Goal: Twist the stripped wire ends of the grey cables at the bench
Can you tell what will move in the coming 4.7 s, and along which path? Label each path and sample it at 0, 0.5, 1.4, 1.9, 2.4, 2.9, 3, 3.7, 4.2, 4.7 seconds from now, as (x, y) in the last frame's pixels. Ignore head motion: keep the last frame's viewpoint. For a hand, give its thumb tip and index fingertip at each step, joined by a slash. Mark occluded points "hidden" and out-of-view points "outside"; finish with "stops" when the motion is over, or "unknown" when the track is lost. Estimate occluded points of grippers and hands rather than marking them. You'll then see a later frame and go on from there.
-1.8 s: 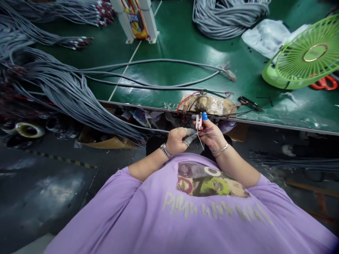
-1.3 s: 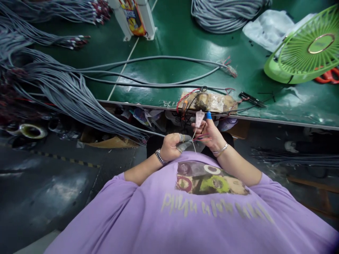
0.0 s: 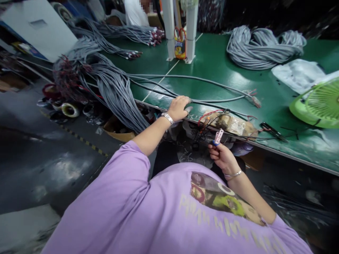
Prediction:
grey cable with stripped wire ends: (212, 104) (211, 103) (176, 153) (182, 154) (185, 147) (183, 147) (181, 145) (180, 144) (182, 154) (181, 152)
left hand: (190, 109)/(192, 104) (205, 102)/(212, 97) (191, 157)/(185, 159) (196, 158)/(195, 155) (195, 145)/(190, 146) (192, 143)/(187, 145) (191, 142)/(186, 143) (189, 141)/(184, 142) (193, 152)/(189, 157) (191, 152)/(188, 151)
right hand: (212, 142)/(214, 146) (213, 143)/(214, 146) (192, 154)/(192, 147) (197, 146)/(198, 146) (196, 148)/(198, 149) (198, 150)/(201, 152) (201, 147)/(201, 148) (200, 144)/(201, 149) (197, 155)/(197, 156) (204, 143)/(202, 152)

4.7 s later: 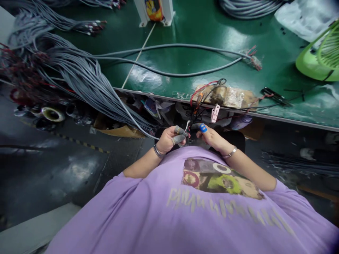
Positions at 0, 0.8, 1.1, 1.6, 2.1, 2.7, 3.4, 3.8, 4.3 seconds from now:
grey cable with stripped wire ends: (175, 139) (178, 139) (179, 139) (180, 140) (170, 145) (169, 138) (169, 145) (172, 138) (175, 142)
left hand: (186, 137)/(183, 136) (188, 136)/(185, 138) (189, 137)/(186, 138) (190, 138)/(186, 140) (189, 153)/(185, 151) (176, 131)/(180, 134) (181, 140)/(181, 141) (180, 134)/(182, 136) (188, 147)/(188, 146)
right hand: (199, 125)/(199, 134) (199, 135)/(199, 136) (199, 134)/(200, 135) (194, 133)/(194, 132) (193, 127)/(192, 129) (189, 129)/(187, 128) (200, 121)/(205, 124) (192, 136)/(189, 126) (203, 126)/(208, 133)

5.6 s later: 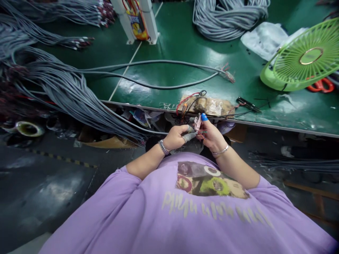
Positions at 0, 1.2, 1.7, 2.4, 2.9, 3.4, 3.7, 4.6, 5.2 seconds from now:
grey cable with stripped wire ends: (181, 135) (181, 139) (180, 141) (168, 135) hidden hidden hidden hidden hidden
grey cable with stripped wire ends: (183, 85) (183, 85) (183, 85) (183, 85) (174, 95) (171, 100) (173, 147) (173, 148) (173, 144)
left hand: (196, 136)/(194, 136) (194, 139)/(193, 138) (194, 141)/(193, 139) (182, 129)/(183, 122) (178, 96)/(177, 90) (177, 104)/(172, 106) (164, 151)/(159, 152) (186, 145)/(180, 150) (186, 142)/(183, 136)
right hand: (203, 109)/(196, 123) (204, 108)/(192, 123) (207, 108)/(194, 123) (206, 116)/(202, 127) (196, 127)/(198, 130) (192, 131)/(194, 134) (188, 138)/(186, 136) (187, 143)/(188, 136) (185, 141)/(189, 132)

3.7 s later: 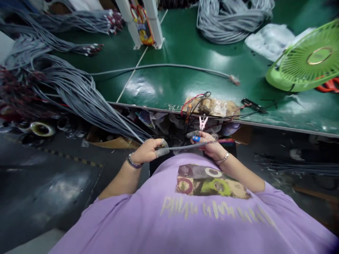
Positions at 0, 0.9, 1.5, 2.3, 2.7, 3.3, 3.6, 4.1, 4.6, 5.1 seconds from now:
grey cable with stripped wire ends: (177, 148) (177, 149) (176, 145) (174, 141) (176, 139) (173, 145) (164, 139) (167, 144) (168, 144) (170, 148)
left hand: (169, 151)/(164, 152) (191, 146)/(184, 151) (191, 142)/(188, 137) (182, 135)/(180, 135) (162, 122)/(166, 128) (183, 139)/(184, 142) (172, 131)/(175, 134) (175, 135)/(175, 138) (176, 139)/(178, 143) (177, 145)/(180, 147)
right hand: (192, 139)/(191, 137) (191, 144)/(193, 137) (189, 142)/(193, 133) (190, 141)/(192, 136) (195, 138)/(197, 134) (188, 137)/(190, 134) (189, 140)/(191, 139) (180, 143)/(175, 138) (182, 138)/(181, 134) (190, 136)/(194, 141)

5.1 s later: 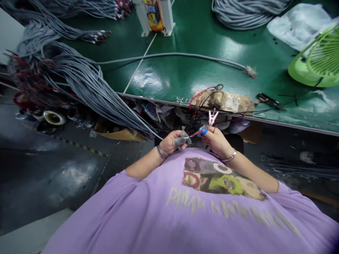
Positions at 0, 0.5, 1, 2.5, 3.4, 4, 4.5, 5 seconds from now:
grey cable with stripped wire ends: (177, 141) (179, 140) (184, 143) (192, 129) (190, 138) (189, 135) (192, 134) (190, 137)
left hand: (184, 138)/(186, 141) (192, 143)/(188, 141) (197, 147)/(195, 146) (208, 127)/(203, 127) (203, 139)/(199, 139) (200, 136)/(198, 133) (205, 135)/(203, 132) (202, 138)/(201, 136)
right hand: (198, 130)/(202, 136) (201, 132)/(204, 139) (216, 125)/(222, 133) (217, 103)/(214, 118) (222, 107)/(212, 120) (218, 106)/(210, 120) (218, 103)/(207, 117) (221, 103)/(210, 118)

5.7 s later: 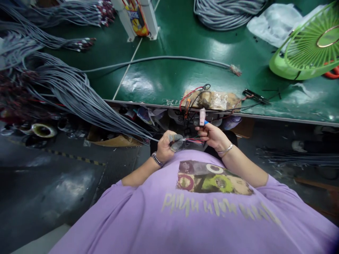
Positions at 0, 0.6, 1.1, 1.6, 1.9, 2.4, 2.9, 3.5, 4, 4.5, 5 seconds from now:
grey cable with stripped wire ends: (175, 143) (180, 134) (184, 130) (185, 132) (185, 132) (176, 138) (178, 141) (177, 141) (166, 144) (173, 146) (175, 147)
left hand: (182, 143)/(180, 139) (191, 129)/(191, 129) (196, 128)/(196, 129) (199, 130)/(199, 131) (200, 131)/(197, 133) (182, 138)/(184, 141) (187, 141)/(186, 144) (185, 142)/(185, 145) (172, 140)/(175, 143) (183, 145)/(182, 147) (183, 151)/(185, 150)
right hand: (199, 120)/(200, 125) (204, 112)/(199, 124) (205, 106)/(202, 119) (206, 104)/(199, 115) (207, 103)/(197, 116) (208, 110)/(200, 124) (210, 115)/(200, 127) (207, 105)/(205, 118) (201, 125)/(197, 130) (187, 145)/(185, 143) (207, 124)/(211, 128)

